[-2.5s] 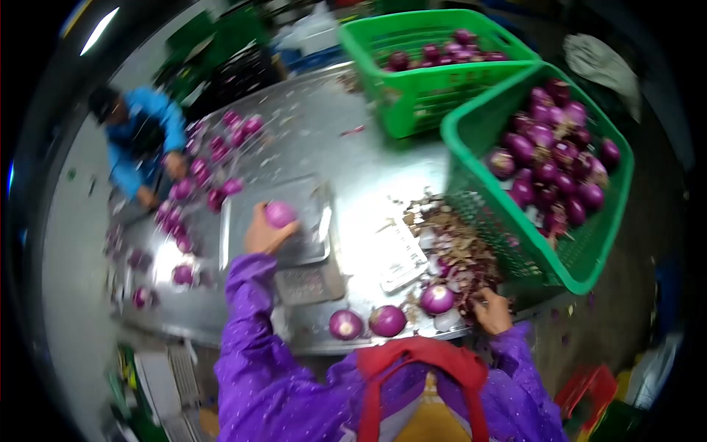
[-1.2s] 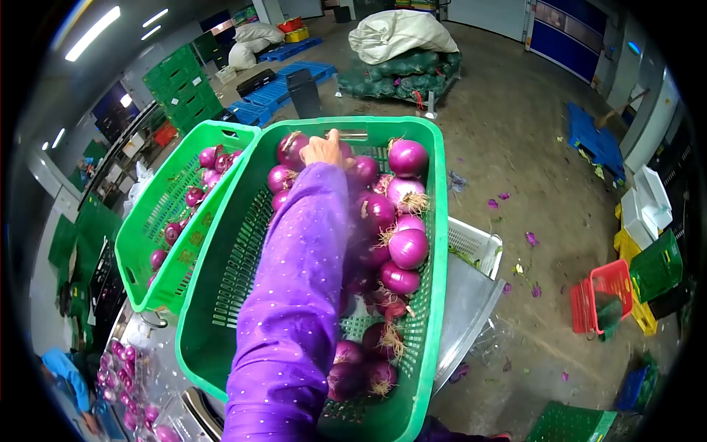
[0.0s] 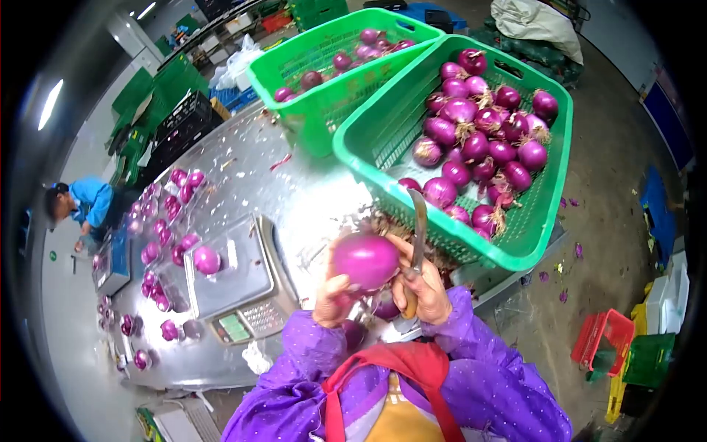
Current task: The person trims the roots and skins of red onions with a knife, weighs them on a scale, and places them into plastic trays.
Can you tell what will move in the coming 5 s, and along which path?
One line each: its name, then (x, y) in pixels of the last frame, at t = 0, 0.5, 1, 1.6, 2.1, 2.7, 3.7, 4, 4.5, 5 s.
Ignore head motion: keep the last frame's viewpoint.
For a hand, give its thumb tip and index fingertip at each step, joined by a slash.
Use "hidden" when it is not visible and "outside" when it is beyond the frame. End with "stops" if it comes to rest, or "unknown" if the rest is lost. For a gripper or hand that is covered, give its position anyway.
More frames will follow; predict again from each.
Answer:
knife with wooden handle: (416, 249) (371, 288) (383, 295) (412, 299) (402, 269) (382, 286) (394, 282) (388, 284) (380, 288) hidden
red onion: (365, 261) (344, 295) (354, 300) (366, 302) (373, 314) (359, 299) (358, 295) (356, 298) (370, 308) (366, 314)
left hand: (347, 276)/(350, 236) (346, 312)/(333, 272) (331, 297)/(347, 279) (336, 280)/(379, 285) (362, 326)/(372, 281) (381, 317)/(336, 280) (365, 311)/(348, 276) (327, 288)/(363, 281) (341, 288)/(382, 289) (347, 306)/(373, 295)
right hand: (407, 272)/(390, 241) (390, 300)/(387, 288) (403, 305)/(401, 292) (403, 310)/(402, 289) (388, 290)/(389, 289) (395, 313)/(399, 300) (382, 280)/(383, 274) (424, 281)/(426, 274) (409, 303)/(400, 286) (387, 300)/(385, 284)

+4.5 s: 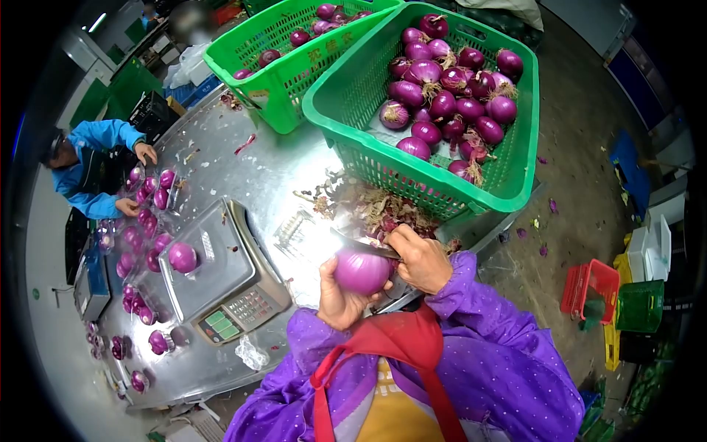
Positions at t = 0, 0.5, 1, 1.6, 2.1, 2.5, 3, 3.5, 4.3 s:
knife with wooden handle: (370, 248) hidden hidden hidden (185, 257) (190, 232) (175, 341) (176, 333) (228, 275)
red onion: (181, 257) (181, 257) (181, 257) (178, 260) (176, 260) (173, 261) (178, 370) (184, 372) (136, 318)
red onion: (362, 271) (359, 278) (203, 270) (190, 246) (166, 258) (185, 247) (181, 353) (188, 357) (140, 305)
clear plastic tray: (192, 253) (192, 253) (192, 253) (192, 253) (191, 256) (198, 248) (195, 359) (200, 364) (146, 312)
left hand: (329, 253)/(372, 249) (339, 272)/(362, 257) (218, 276)/(186, 261) (189, 270)/(174, 244) (178, 263)/(164, 253) (174, 262)/(164, 258) (181, 371)/(174, 372) (203, 356)/(178, 365) (149, 306)/(131, 312)
right hand: (402, 259)/(391, 242) (380, 259)/(375, 242) (389, 260)/(390, 258) (374, 256)/(375, 242) (179, 271)/(168, 241) (183, 248)/(195, 232) (180, 358)/(180, 331) (183, 348)/(187, 341) (230, 296)/(233, 290)

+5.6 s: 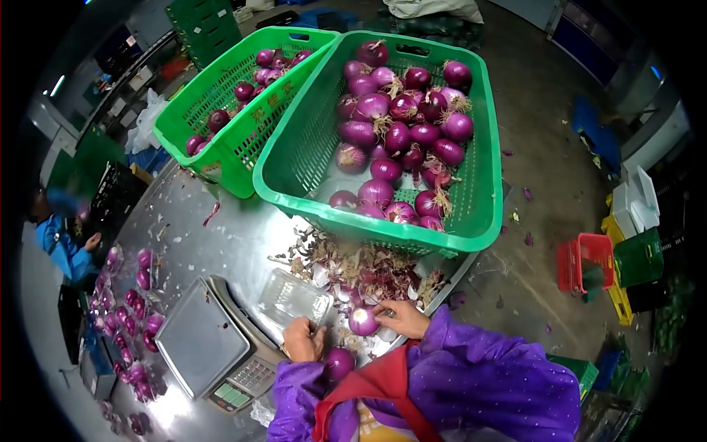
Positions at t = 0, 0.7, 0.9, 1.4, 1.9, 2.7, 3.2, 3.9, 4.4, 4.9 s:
knife with wooden handle: (376, 311) (387, 297) (397, 301) (401, 299) (404, 297) (351, 279) (351, 298) (378, 290) (372, 301) (367, 284)
red onion: (376, 193) (376, 193) (376, 193) (381, 188) (365, 152) (325, 320) (334, 311) (318, 312) (316, 321) (331, 314)
clear plastic tray: (295, 301) (208, 320) hidden hidden hidden (206, 340) stops
left hand: (323, 328)/(311, 331) (224, 288)/(204, 277) (347, 160)/(336, 138) (408, 190)/(385, 187) (387, 163)/(353, 119) (319, 332)/(310, 301) (341, 320)/(314, 298) (322, 327)/(292, 295) (338, 329)/(280, 309) (346, 334)/(311, 299)
right hand: (377, 320)/(373, 313) (396, 308)/(393, 301) (404, 309)/(399, 302) (428, 287)/(418, 270) (413, 306)/(407, 296) (344, 305)/(339, 298) (380, 308)/(377, 297) (385, 297)/(384, 287) (379, 307)/(376, 301) (363, 307)/(353, 297)

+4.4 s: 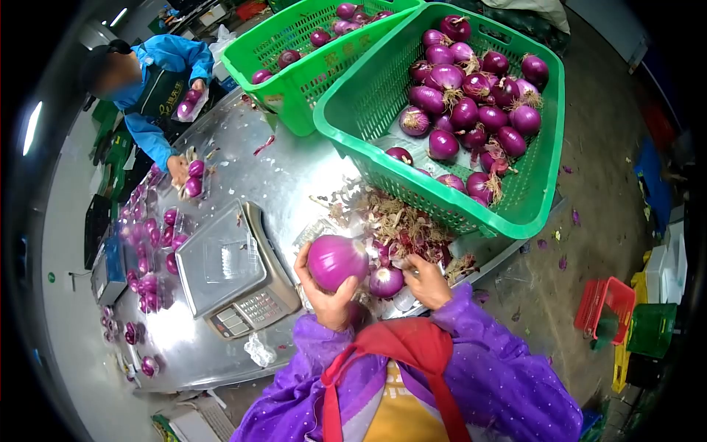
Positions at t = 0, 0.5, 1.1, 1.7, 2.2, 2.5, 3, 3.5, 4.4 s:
knife with wooden handle: (398, 263) (399, 241) (402, 258) (434, 271) (413, 284) (413, 278) (413, 271) (404, 263) (379, 240)
red onion: (338, 262) (353, 261) (368, 272) (374, 293) (207, 261) stops
red onion: (443, 145) (443, 145) (443, 145) (443, 145) (443, 145) (443, 145) (443, 145) (449, 142) (358, 245)
left hand: (357, 276)/(305, 242) (363, 283)/(339, 241) (389, 289)/(347, 244) (340, 267)/(388, 270) (219, 259)/(197, 253) (219, 271)/(196, 246) (408, 130)/(405, 102) (458, 159)/(438, 128) (333, 252)/(353, 231)
right hand: (403, 271)/(402, 264) (388, 262)/(381, 251) (422, 267)/(421, 258) (439, 279)/(438, 271) (419, 291)/(419, 287) (419, 289)/(419, 280) (420, 281)/(421, 275) (446, 279)/(441, 264) (400, 259)/(401, 245)

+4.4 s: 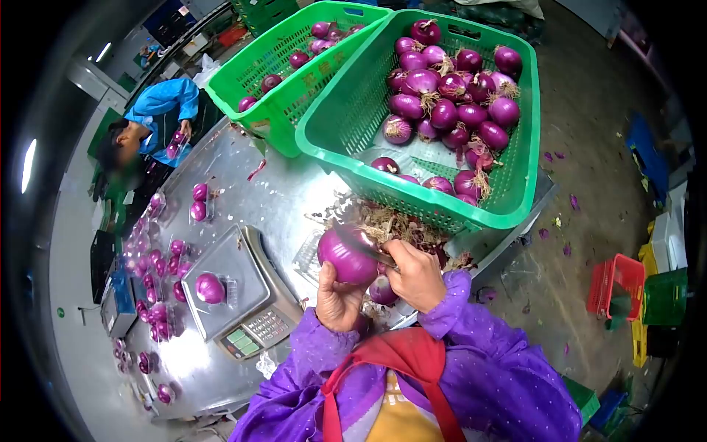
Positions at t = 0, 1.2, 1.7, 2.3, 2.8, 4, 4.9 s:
knife with wooden handle: (367, 248) (412, 259) (392, 263) (392, 244) (385, 259) (367, 281) (416, 273)
red onion: (348, 254) (342, 267) (353, 271) (363, 278) (346, 272) (363, 294) (204, 303)
left hand: (323, 263)/(343, 242) (320, 277)/(333, 253) (307, 266)/(356, 253) (325, 264)/(376, 263) (369, 298)/(317, 248) (325, 273)/(375, 272) (214, 297)/(189, 298)
right hand: (389, 263)/(389, 250) (413, 269)/(415, 260) (381, 275)/(376, 249) (417, 258)/(410, 246) (379, 275)/(361, 272) (399, 280)/(387, 267) (414, 279)/(411, 274)

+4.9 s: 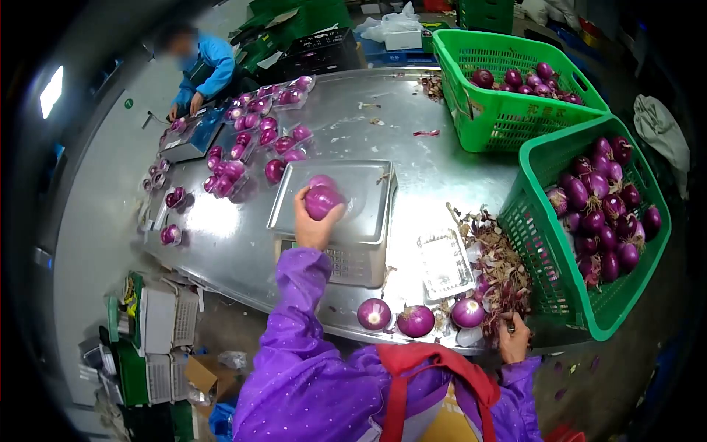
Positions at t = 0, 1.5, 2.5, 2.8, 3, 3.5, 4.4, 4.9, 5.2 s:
knife with wooden handle: (507, 320) (338, 185) (360, 194) (348, 185) (338, 186) (257, 250) (464, 266) (486, 297) (495, 316)
red onion: (321, 185) (307, 182) (309, 183) (307, 182) (294, 191) (226, 269) (236, 194) hidden hidden
red onion: (323, 203) (325, 202) (331, 193) (330, 193) (320, 200) (248, 265) (253, 194) (261, 192) (261, 192)
clear plastic tray: (336, 202) (318, 199) (321, 192) (319, 192) (308, 199) (238, 270) (247, 196) (252, 193) (252, 193)
left hand: (342, 207)/(309, 187) (305, 174)/(306, 166) (303, 184)/(290, 169) (313, 183)/(287, 182) (296, 190)/(272, 193) (219, 267)/(221, 273) (237, 196)/(234, 207) (444, 297)/(438, 291) (444, 298)/(442, 290)
right hand: (502, 324)/(502, 318) (322, 211)/(336, 192) (343, 198)/(356, 182) (330, 192)/(349, 178) (317, 197)/(339, 180) (253, 268)/(258, 240) (447, 279)/(456, 274) (479, 302)/(481, 295) (491, 319)/(492, 312)

